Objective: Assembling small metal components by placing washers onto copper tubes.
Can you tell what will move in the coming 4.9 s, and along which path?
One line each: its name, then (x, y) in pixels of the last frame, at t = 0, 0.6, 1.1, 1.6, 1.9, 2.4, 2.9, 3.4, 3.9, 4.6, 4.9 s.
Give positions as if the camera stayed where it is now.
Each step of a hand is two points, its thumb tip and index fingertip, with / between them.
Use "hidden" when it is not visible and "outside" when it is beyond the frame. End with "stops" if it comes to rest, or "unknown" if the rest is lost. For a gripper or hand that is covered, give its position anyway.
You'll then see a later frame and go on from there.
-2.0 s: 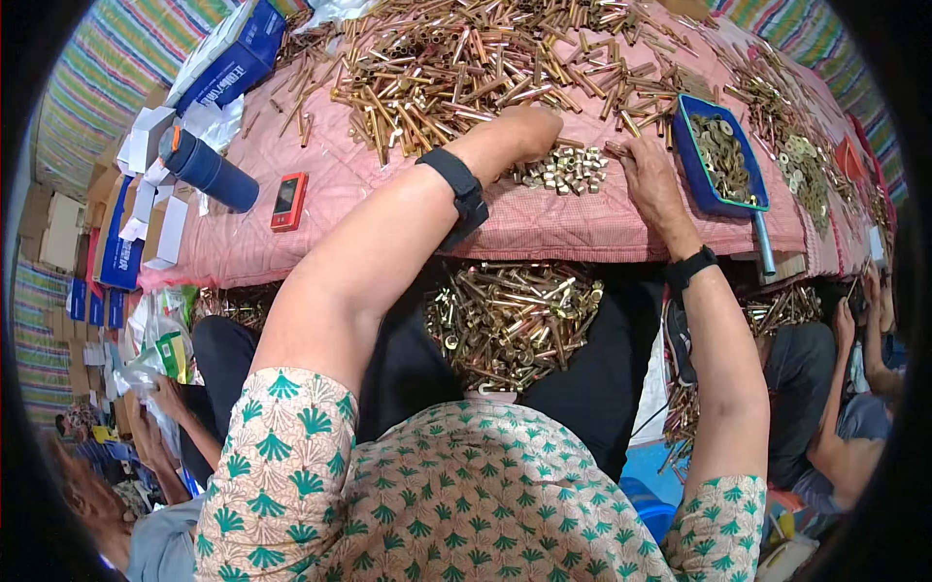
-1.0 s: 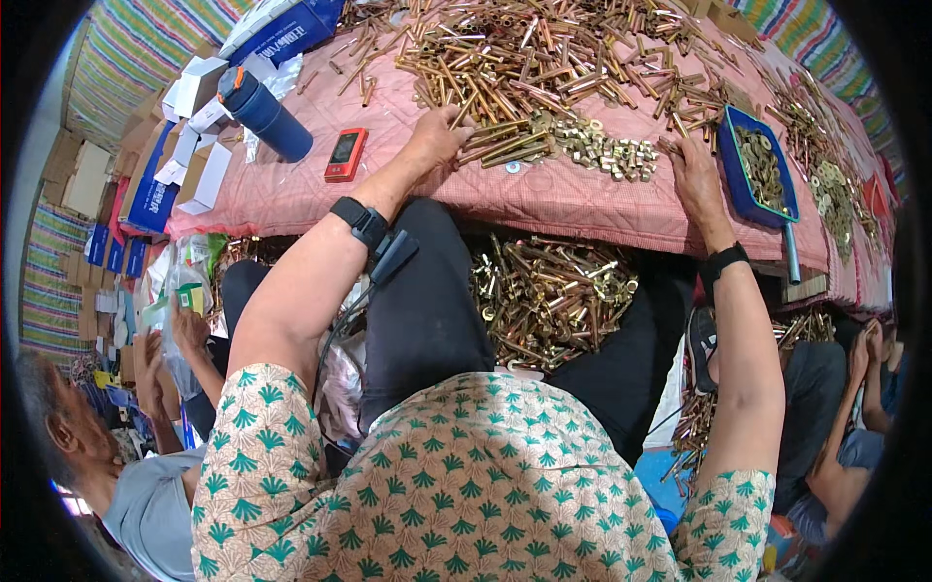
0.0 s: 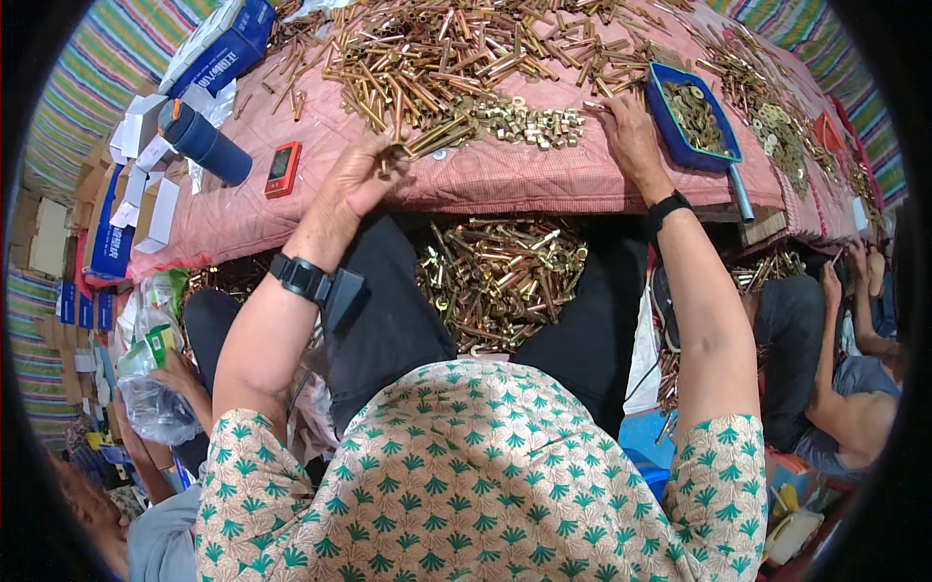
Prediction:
long brass-coloured bolt: hidden (422, 112) (525, 179) (501, 147) (461, 123) (456, 121) (474, 130) (479, 132) (496, 146) (502, 154) (508, 161)
long brass-coloured bolt: hidden (415, 113) (495, 173) (479, 154) (439, 132) (438, 134) (454, 141) (457, 142) (470, 147) (478, 151) (484, 155)
long brass-coloured bolt: hidden (408, 113) (487, 175) (471, 155) (434, 137) (431, 139) (446, 143) (450, 146) (461, 151) (469, 153) (476, 155)
copper tube: hidden hidden (586, 116) (623, 113) hidden hidden hidden hidden (539, 104) (551, 120) (541, 132)
flat metal washer: hidden hidden hidden hidden hidden hidden hidden hidden (515, 118) (510, 143) (518, 151)
left hand: (396, 131)/(406, 132) (426, 152)/(431, 131) (506, 200)/(511, 194) (496, 173)/(500, 165) (462, 143)/(466, 138) (459, 141)/(464, 139) (472, 153)/(475, 149) (475, 157)/(477, 152) (487, 168)/(491, 164) (492, 173)/(495, 168) (496, 176)/(499, 172)
right hand: (604, 115)/(605, 104) (572, 137)/(572, 127) (576, 135)/(575, 130) (610, 124)/(604, 120) (531, 131)/(532, 117) (533, 111)/(539, 106) (515, 124)/(519, 116) (516, 125)/(520, 119) (521, 118)/(526, 118) (562, 105)/(557, 108) (561, 111)/(557, 117)

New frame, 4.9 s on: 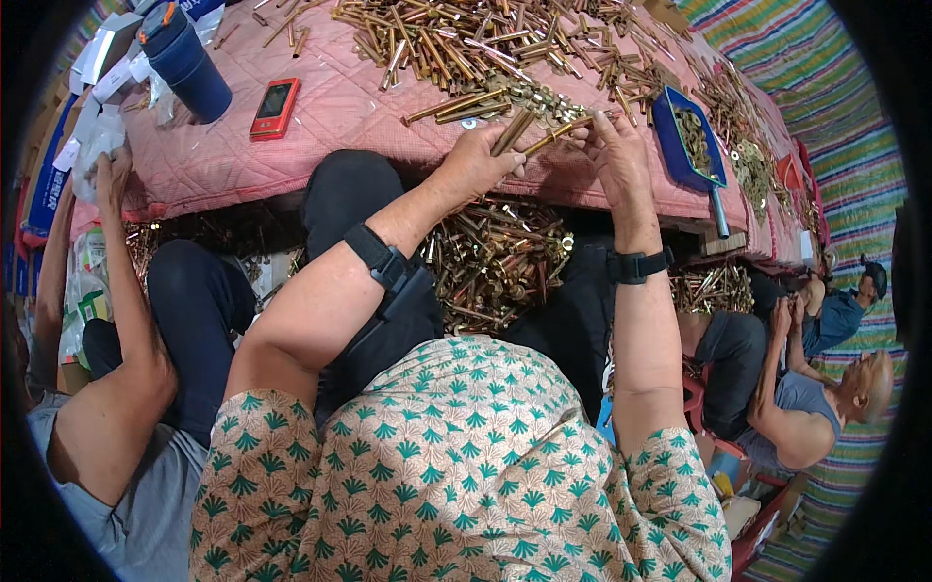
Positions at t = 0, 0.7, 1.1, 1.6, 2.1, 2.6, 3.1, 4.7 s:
long brass-coloured bolt: (539, 145) (539, 145) (519, 113) (529, 121) (541, 130) (545, 137) (550, 144) (547, 156)
long brass-coloured bolt: (515, 134) (512, 120) (482, 108) (493, 112) (501, 119) (506, 123) (512, 130) (514, 138)
long brass-coloured bolt: (507, 132) (502, 119) (474, 108) (484, 112) (492, 120) (498, 123) (503, 129) (505, 137)
copper tube: (574, 125) (548, 141) (521, 110) (532, 118) (544, 127) (548, 134) (553, 143) (550, 155)
small hex nut: hidden hidden hidden (561, 107) (583, 119) (582, 119) (579, 130) (576, 143)
left hand: (525, 157)/(526, 154) (530, 148)/(535, 146) (505, 129)/(506, 128) (515, 136)/(511, 134) (520, 148)/(519, 145) (526, 151)/(524, 148) (526, 158)/(526, 156) (527, 168)/(525, 170)
right hand: (599, 111)/(591, 115) (559, 133)/(551, 132) (548, 115)/(550, 107) (569, 110)/(561, 103) (591, 120)/(581, 113) (589, 122)/(583, 111) (588, 128)/(582, 115) (583, 140)/(578, 134)

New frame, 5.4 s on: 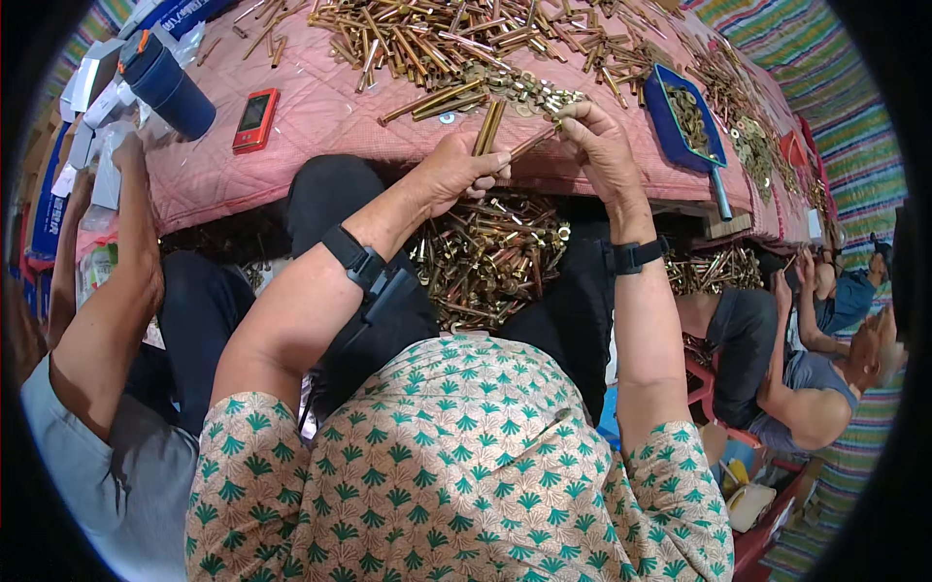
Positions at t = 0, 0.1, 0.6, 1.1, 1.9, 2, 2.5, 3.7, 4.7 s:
long brass-coloured bolt: (494, 128) (495, 128) (493, 126) (496, 132) (494, 130) (496, 130) (500, 139) (512, 134) (487, 104)
long brass-coloured bolt: (484, 128) (485, 128) (483, 126) (486, 134) (484, 130) (486, 131) (490, 139) (493, 134) (467, 114)
left hand: (510, 157)/(508, 161) (510, 157)/(507, 161) (509, 155)/(507, 156) (513, 160)/(512, 163) (512, 157)/(507, 159) (512, 159)/(506, 161) (515, 167)/(508, 174) (505, 150)/(509, 150) (483, 124)/(492, 125)
right hand: (566, 123)/(564, 118) (567, 123)/(564, 118) (566, 121)/(563, 115) (561, 125)/(554, 116) (553, 115)/(559, 125) (548, 118)/(554, 124) (563, 135)/(558, 132) (613, 110)/(616, 99) (543, 116)/(544, 106)

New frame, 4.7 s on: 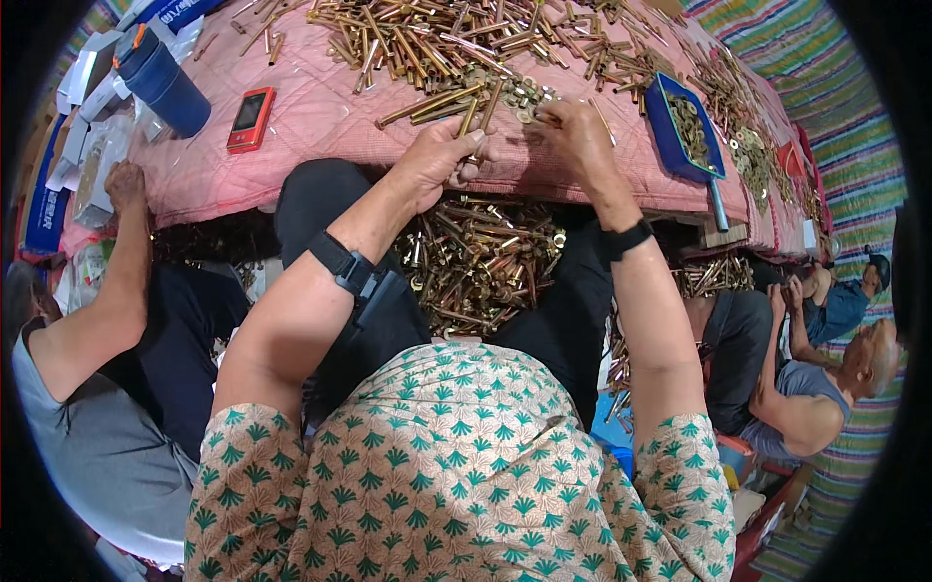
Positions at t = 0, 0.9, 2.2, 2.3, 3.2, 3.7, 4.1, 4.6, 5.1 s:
long brass-coloured bolt: (489, 109) (514, 128) (530, 151) (532, 151) (533, 153) (520, 125) (525, 134) (537, 147) (539, 154)
long brass-coloured bolt: (467, 119) (486, 134) (497, 148) (500, 148) (503, 145) (485, 127) (491, 131) (500, 140) (504, 146)
copper tube: hidden hidden (609, 128) (595, 132) (539, 151) (523, 123) (528, 131) (540, 146) (542, 153)
flat metal washer: hidden (527, 116) (532, 150) (534, 151) hidden hidden hidden hidden hidden
left hand: (485, 130)/(493, 132) (503, 146)/(511, 155) (506, 169)/(503, 175) (508, 171)/(505, 177) (515, 161)/(523, 163) (501, 141)/(502, 147) (504, 149)/(506, 153) (511, 159)/(510, 166) (510, 166)/(512, 171)
right hand: (545, 123)/(547, 113) (538, 123)/(539, 113) (606, 128)/(601, 119) (600, 127)/(594, 121) (531, 157)/(526, 152) (556, 139)/(557, 130) (574, 130)/(570, 124) (575, 134)/(573, 120) (579, 143)/(573, 129)

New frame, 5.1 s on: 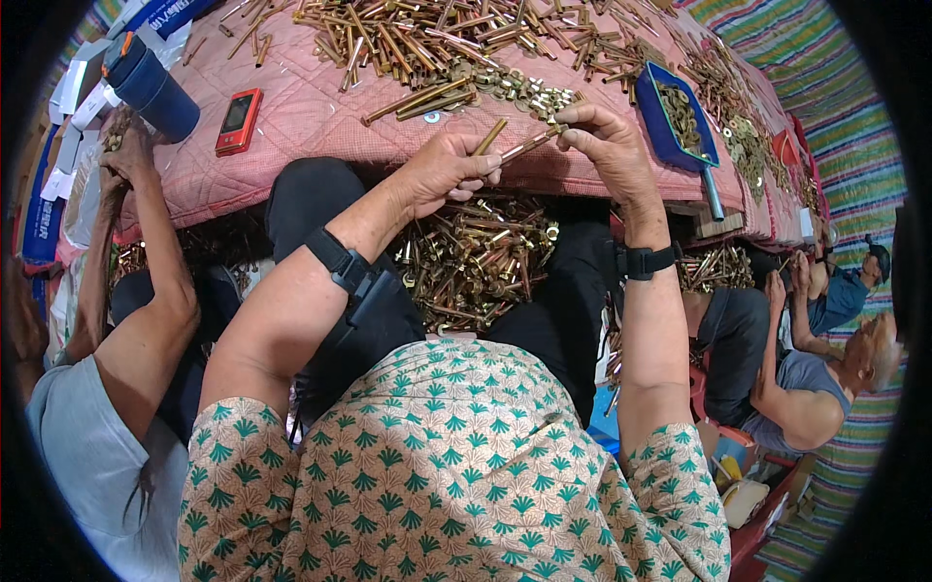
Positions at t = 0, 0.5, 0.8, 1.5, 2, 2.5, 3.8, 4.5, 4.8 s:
long brass-coloured bolt: (489, 138) (485, 136) (485, 134) (487, 136) (486, 138) (488, 143) (480, 110) (508, 132) (508, 129)
left hand: (497, 158)/(499, 164) (497, 156)/(499, 162) (497, 156)/(499, 161) (496, 157)/(496, 163) (496, 158)/(497, 164) (499, 167)/(502, 169) (481, 130)/(496, 128) (500, 151)/(510, 155) (499, 149)/(511, 156)
right hand: (566, 133)/(559, 119) (565, 129)/(558, 116) (564, 125)/(559, 121) (548, 117)/(554, 123) (556, 127)/(555, 128) (559, 143)/(558, 142) (525, 112)/(535, 105) (536, 114)/(538, 112) (528, 120)/(530, 113)

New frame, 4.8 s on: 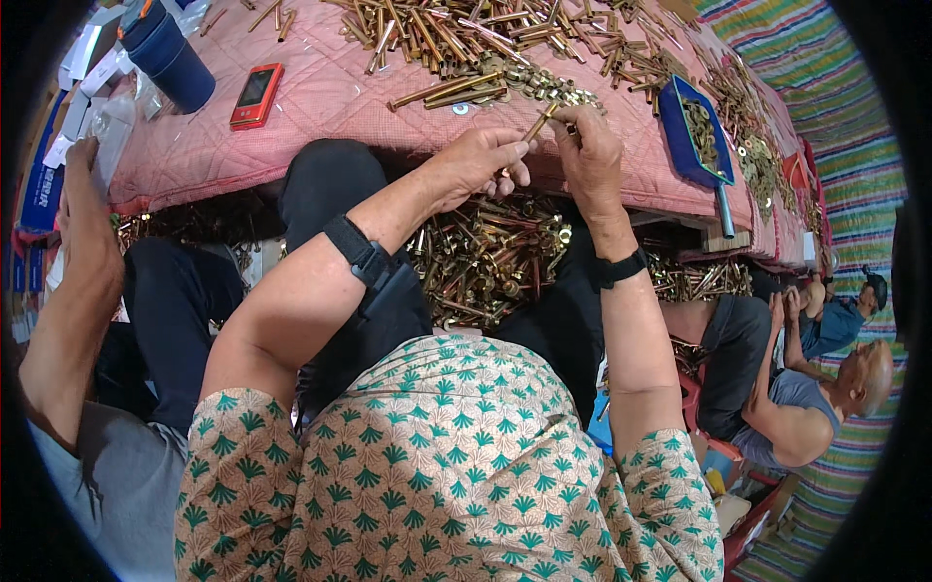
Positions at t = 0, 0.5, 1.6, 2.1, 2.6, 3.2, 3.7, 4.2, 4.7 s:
long brass-coloured bolt: (536, 128) (545, 142) (538, 118) (535, 117) (545, 127) (545, 133) (547, 141) (545, 140) (548, 148)
copper tube: (595, 121) (601, 123) (541, 115) (538, 114) (548, 126) (548, 131) (550, 139) (548, 139) (551, 147)
flat metal washer: (550, 118) (544, 143) hidden hidden hidden hidden hidden hidden hidden
small hex nut: hidden hidden hidden (567, 96) (576, 109) (577, 115) (579, 124) (577, 125) (582, 132)
left hand: (526, 147)/(536, 156) (523, 163)/(533, 166) (518, 137)/(523, 138) (515, 135)/(520, 136) (521, 144)/(527, 149) (521, 149)/(525, 152) (524, 154)/(529, 159) (523, 155)/(526, 159) (523, 161)/(526, 168)
right hand: (557, 121)/(560, 114) (632, 103)/(620, 100) (575, 117)/(573, 104) (572, 104)/(570, 102) (583, 112)/(574, 97) (589, 118)/(581, 102) (590, 124)/(582, 112) (588, 123)/(579, 117) (587, 133)/(581, 128)

